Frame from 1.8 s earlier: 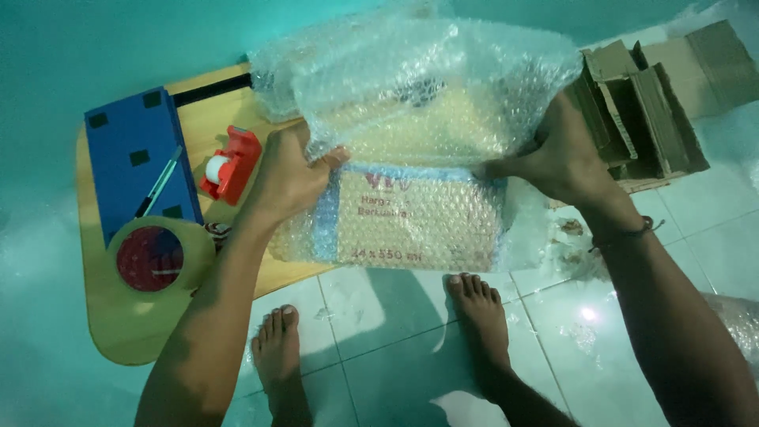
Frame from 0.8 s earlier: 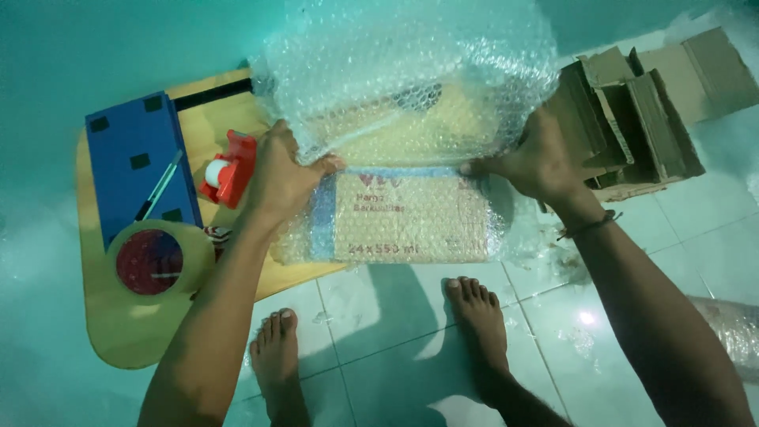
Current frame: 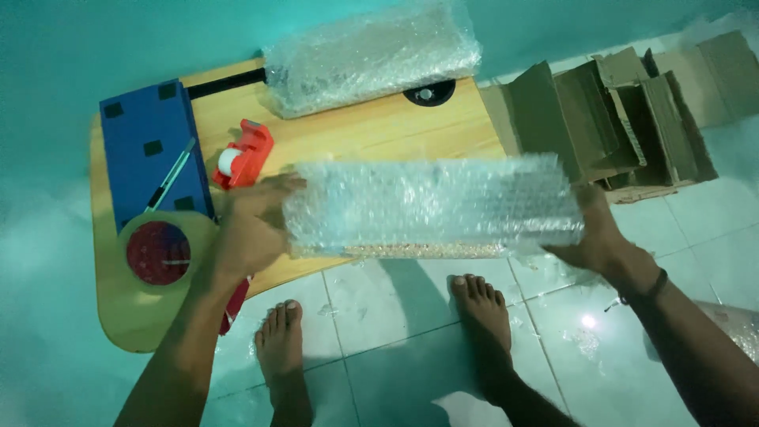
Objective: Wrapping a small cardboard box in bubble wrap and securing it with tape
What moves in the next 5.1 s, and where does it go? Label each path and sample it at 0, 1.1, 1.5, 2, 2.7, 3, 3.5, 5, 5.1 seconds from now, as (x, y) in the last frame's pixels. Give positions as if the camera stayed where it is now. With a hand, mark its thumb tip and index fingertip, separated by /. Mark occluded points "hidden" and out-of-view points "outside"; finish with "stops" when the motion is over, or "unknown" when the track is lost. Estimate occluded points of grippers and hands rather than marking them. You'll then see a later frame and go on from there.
small cardboard box in a bubble wrap sheet: (425, 209) (417, 217) (419, 222) (422, 235) (412, 221) stops
left hand: (297, 225)/(303, 195) (325, 254)/(344, 229) (325, 251)/(338, 232) (305, 206)/(291, 230) (324, 169)/(325, 174) (337, 189)/(320, 184) (323, 156)/(331, 167) (317, 215)/(342, 177) (335, 245)/(365, 184)
right hand: (532, 236)/(533, 198) (512, 255)/(498, 238) (526, 239)/(514, 227) (537, 204)/(546, 214) (486, 166)/(492, 155) (495, 159)/(516, 169) (497, 161)/(493, 157) (477, 246)/(465, 225) (478, 246)/(468, 229)

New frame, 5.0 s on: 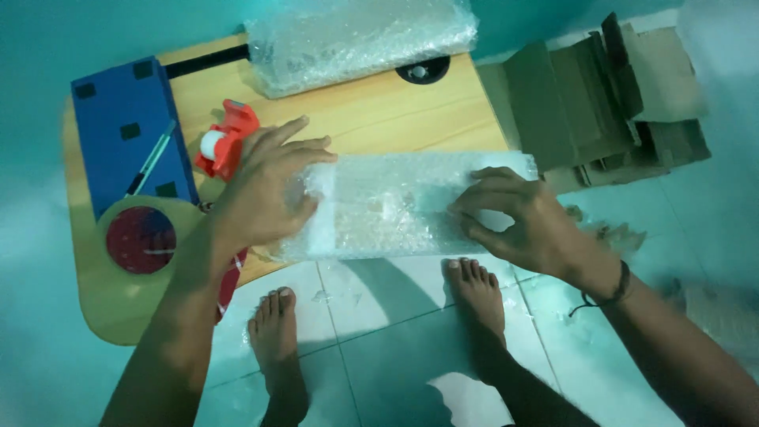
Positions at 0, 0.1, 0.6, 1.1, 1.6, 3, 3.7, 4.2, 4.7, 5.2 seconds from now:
small cardboard box in a bubble wrap sheet: (406, 205) (408, 205) (411, 210) (412, 210) (409, 211) (409, 208) (416, 211) stops
left hand: (306, 203)/(332, 163) (325, 234)/(356, 170) (447, 238)/(450, 217) (448, 235)/(448, 220) (448, 236)/(447, 218) (444, 239)/(443, 224) (416, 245)/(425, 198) (366, 224)/(372, 205) (381, 225)/(384, 203) (389, 216)/(388, 221)
right hand: (471, 234)/(459, 212) (472, 233)/(462, 216) (470, 208)/(466, 203) (467, 199)/(462, 192) (474, 188)/(467, 181) (425, 322)/(428, 285) (452, 243)/(460, 222) (405, 238)/(418, 202) (402, 222)/(401, 208) (409, 222)/(401, 212)

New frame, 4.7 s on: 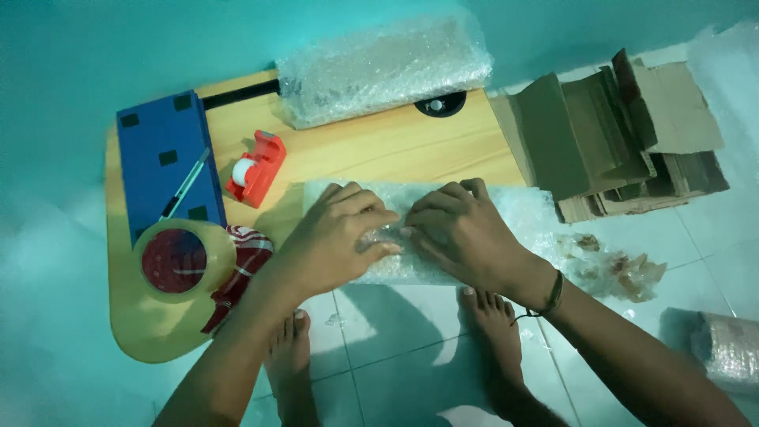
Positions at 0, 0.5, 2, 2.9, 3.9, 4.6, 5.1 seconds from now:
left hand: (395, 244)/(398, 224) (403, 236)/(401, 240) (411, 248)/(410, 253) (427, 347)/(431, 339) (361, 353)/(370, 334) (370, 237)/(359, 226) (366, 242)/(361, 234)
right hand: (415, 241)/(414, 228) (421, 241)/(413, 232) (422, 239)/(412, 228) (429, 250)/(415, 227) (393, 233)/(383, 198) (385, 232)/(405, 234) (386, 228)/(407, 240)

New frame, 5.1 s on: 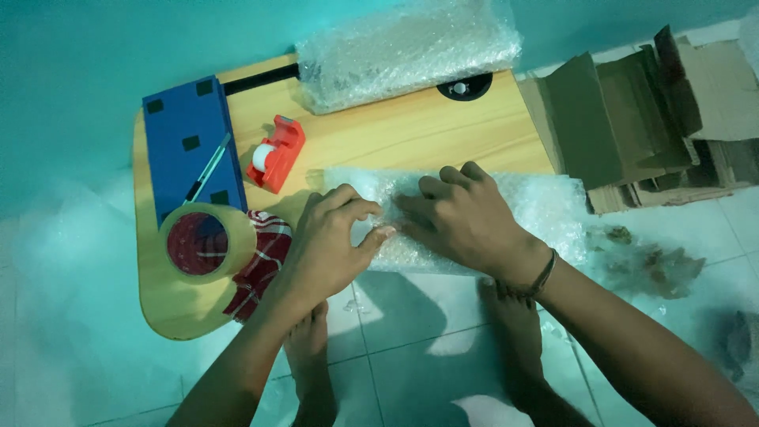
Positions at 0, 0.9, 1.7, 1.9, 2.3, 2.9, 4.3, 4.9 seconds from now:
left hand: (383, 225)/(378, 216) (364, 205)/(372, 210) (370, 215)/(380, 198) (377, 215)/(386, 196) (382, 212)/(384, 215) (376, 210)/(376, 216) (386, 211)/(382, 217) (376, 214)/(378, 216)
right hand: (404, 210)/(425, 223) (397, 213)/(412, 201) (390, 210)/(388, 202) (399, 216)/(395, 204) (401, 219)/(399, 196) (400, 231)/(398, 211) (402, 237)/(404, 218) (401, 235)/(410, 224)

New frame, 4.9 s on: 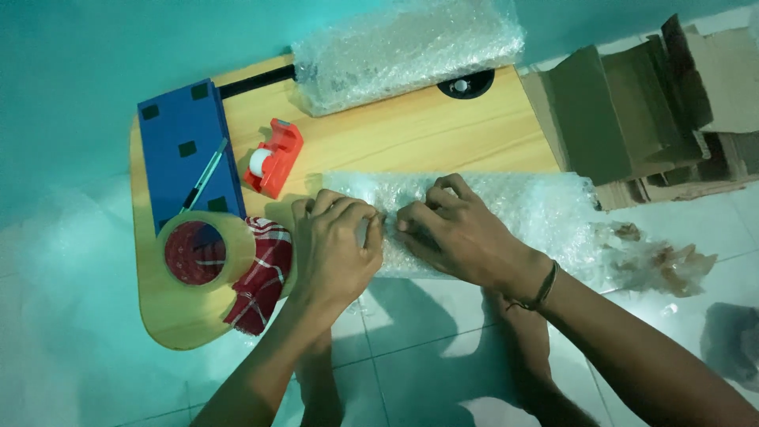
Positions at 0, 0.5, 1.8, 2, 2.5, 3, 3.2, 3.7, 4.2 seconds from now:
right hand: (402, 236)/(410, 225) (400, 233)/(405, 219) (414, 220)/(410, 174) (414, 217)/(410, 176) (413, 219)/(408, 178) (411, 222)/(408, 180) (406, 226)/(401, 195) (408, 225)/(404, 198) (395, 221)/(402, 208)

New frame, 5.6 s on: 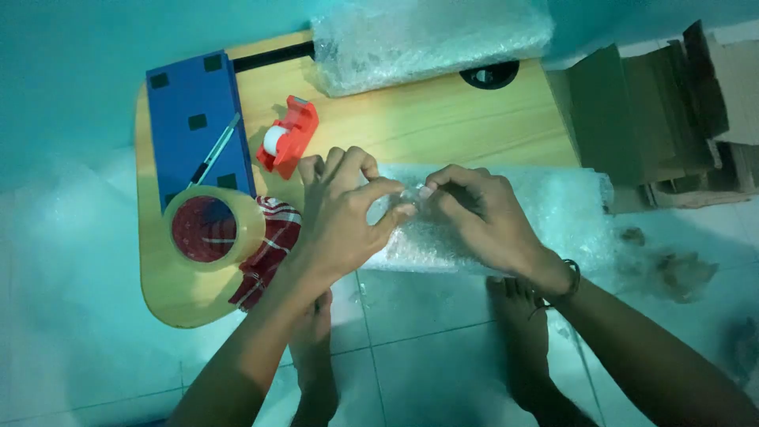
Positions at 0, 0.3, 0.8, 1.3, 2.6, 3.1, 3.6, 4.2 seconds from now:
small cardboard box in a bubble wrap sheet: (467, 221) (468, 222) (465, 222) (468, 218) (476, 221) (478, 221) stops
left hand: (410, 199)/(397, 192) (407, 194)/(403, 201) (410, 187)/(413, 192) (396, 202)/(395, 210) (399, 209)/(395, 217) (392, 210)/(397, 224) (413, 215)/(406, 215) (395, 211)/(387, 218)
right hand: (445, 195)/(428, 195) (443, 185)/(423, 188) (425, 188)/(418, 192) (411, 219)/(414, 211) (411, 233)/(418, 224) stops

